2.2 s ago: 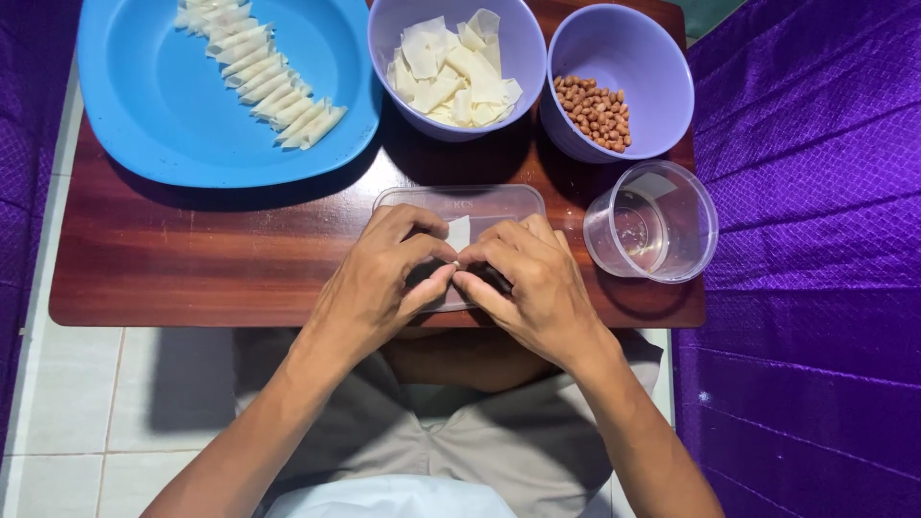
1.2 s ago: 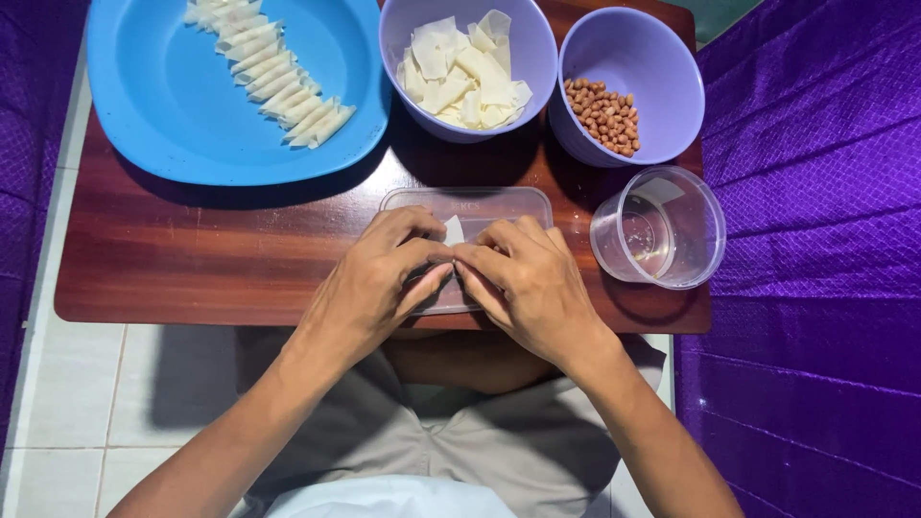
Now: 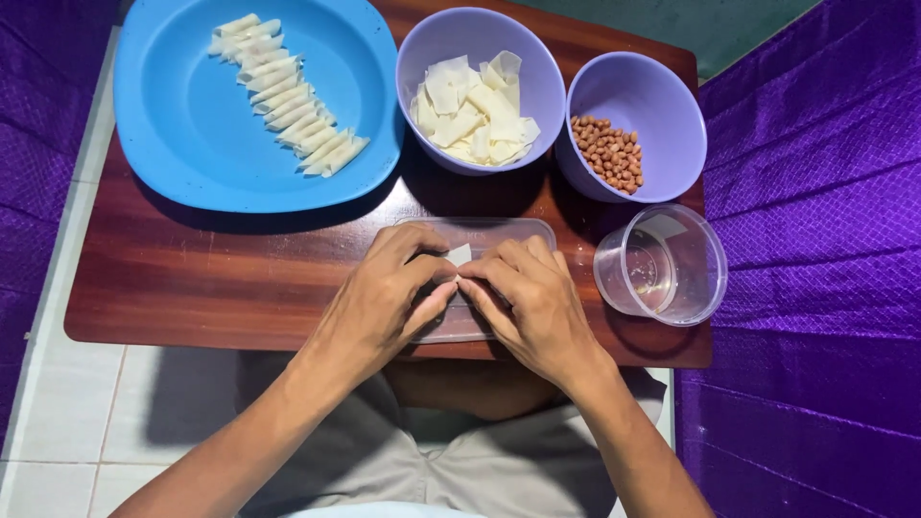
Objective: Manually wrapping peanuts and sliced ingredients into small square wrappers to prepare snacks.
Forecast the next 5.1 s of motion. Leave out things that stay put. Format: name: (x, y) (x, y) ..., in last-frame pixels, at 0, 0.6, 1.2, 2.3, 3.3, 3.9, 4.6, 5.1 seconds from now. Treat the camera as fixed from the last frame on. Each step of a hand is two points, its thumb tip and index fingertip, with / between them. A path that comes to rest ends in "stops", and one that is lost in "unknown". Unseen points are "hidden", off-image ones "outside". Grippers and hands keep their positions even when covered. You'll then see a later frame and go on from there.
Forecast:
small white wrapper rolled around filling: (459, 259) (459, 261) (455, 262) (525, 291) (511, 308) (497, 298) (541, 295) (596, 293)
left hand: (454, 287)/(454, 277) (450, 275)/(449, 271) (445, 268)/(446, 264) (536, 318)/(531, 297) (522, 328)/(527, 315) (518, 319)/(512, 314) (541, 300)/(539, 307) (594, 291)/(590, 306)
right hand: (465, 282)/(463, 276) (463, 274)/(460, 270) (458, 271)/(461, 266) (532, 302)/(508, 300) (528, 301)/(501, 318) (510, 322)/(507, 303) (737, 323)/(688, 297) (693, 310)/(680, 290)

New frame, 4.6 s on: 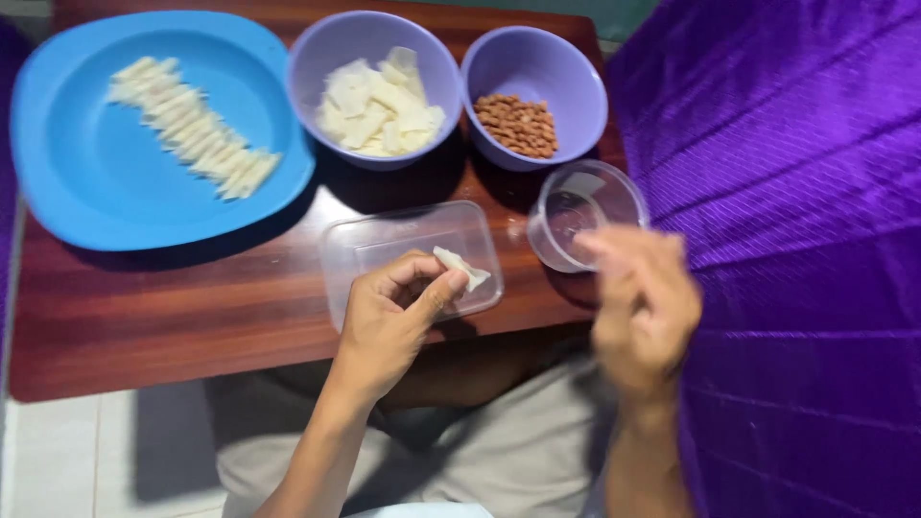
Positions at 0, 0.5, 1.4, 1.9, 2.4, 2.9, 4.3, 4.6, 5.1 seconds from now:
small white wrapper rolled around filling: (460, 268) (516, 257) (527, 271) (524, 276) (514, 281) (509, 297) (155, 208) (130, 194) (94, 133)
left hand: (460, 272)/(463, 280) (512, 255)/(514, 271) (526, 272)/(530, 286) (533, 282)/(530, 286) (527, 301)/(522, 288) (522, 317)/(521, 292) (61, 231)/(51, 211) (113, 282)/(108, 267) (59, 181)/(57, 171)
right hand: (614, 250)/(577, 238) (594, 252)/(580, 237) (557, 292)/(559, 284) (558, 292)/(540, 281) (537, 316)/(534, 289) (525, 316)/(536, 302) (161, 216)/(138, 204) (119, 201)/(101, 194) (128, 134)/(104, 127)

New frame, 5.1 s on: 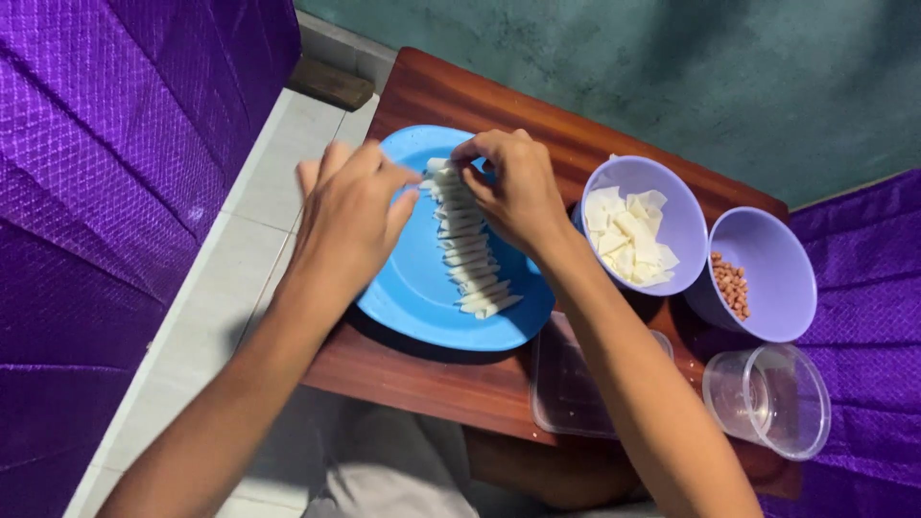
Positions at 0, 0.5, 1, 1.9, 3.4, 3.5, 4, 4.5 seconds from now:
small white square wrapper: hidden hidden hidden (673, 209) (682, 313) (677, 323) (641, 374) (624, 367)
left hand: (412, 194)/(411, 185) (431, 171)/(430, 154) (609, 196)/(615, 184) (669, 223)/(686, 190) (690, 306)/(700, 268) (683, 320)/(688, 281) (640, 371)/(657, 323) (624, 367)/(613, 364)
right hand: (464, 174)/(455, 164) (498, 170)/(486, 169) (631, 262)/(641, 216) (698, 222)/(691, 189) (698, 319)/(731, 255) (700, 337)/(733, 274) (656, 385)/(669, 335) (633, 388)/(632, 378)

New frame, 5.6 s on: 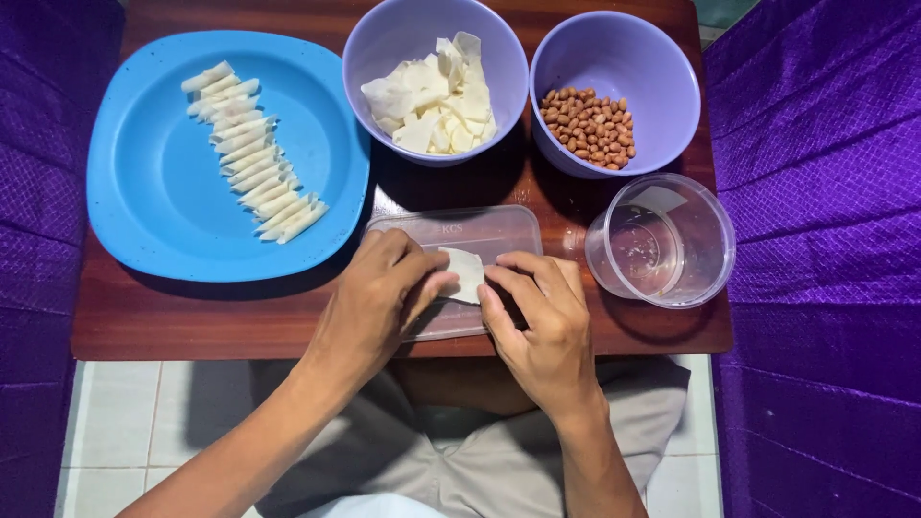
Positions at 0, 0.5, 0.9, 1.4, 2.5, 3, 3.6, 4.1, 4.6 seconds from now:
small brown peanut: hidden hidden hidden hidden (619, 128) hidden hidden hidden (491, 282)
left hand: (451, 272)/(451, 265) (517, 228)/(552, 180) (580, 169)/(579, 163) (568, 185)/(576, 183) (575, 185)/(591, 172) (321, 476)/(415, 457) (442, 295)/(448, 285) (448, 284)/(457, 285) (466, 304)/(459, 289)
right hand: (478, 287)/(480, 272) (580, 256)/(588, 238) (564, 165)/(559, 122) (661, 91)/(629, 77) (624, 137)/(625, 128) (498, 312)/(495, 301) (486, 299)/(489, 301) (475, 298)/(464, 288) (502, 288)/(496, 277)

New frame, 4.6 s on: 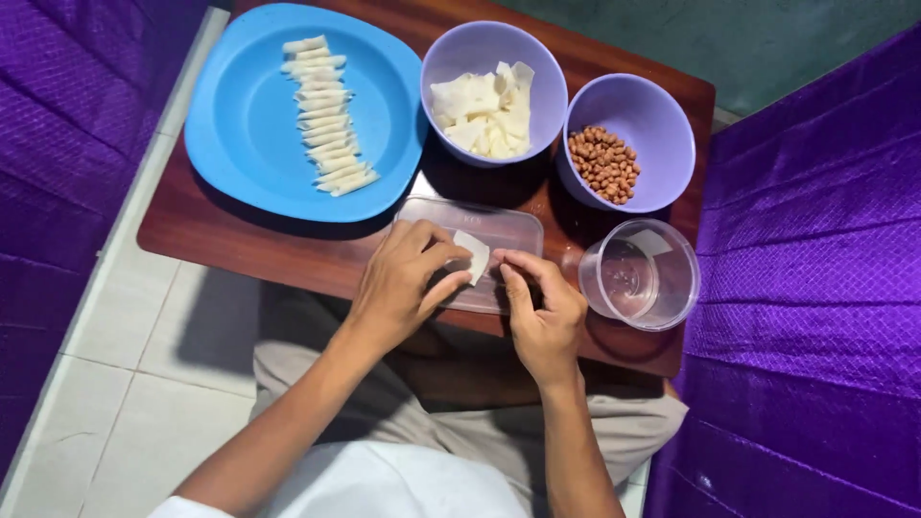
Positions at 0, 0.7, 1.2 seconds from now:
right hand: (504, 265)/(502, 255) (470, 281)/(461, 274) (468, 279)/(462, 266)

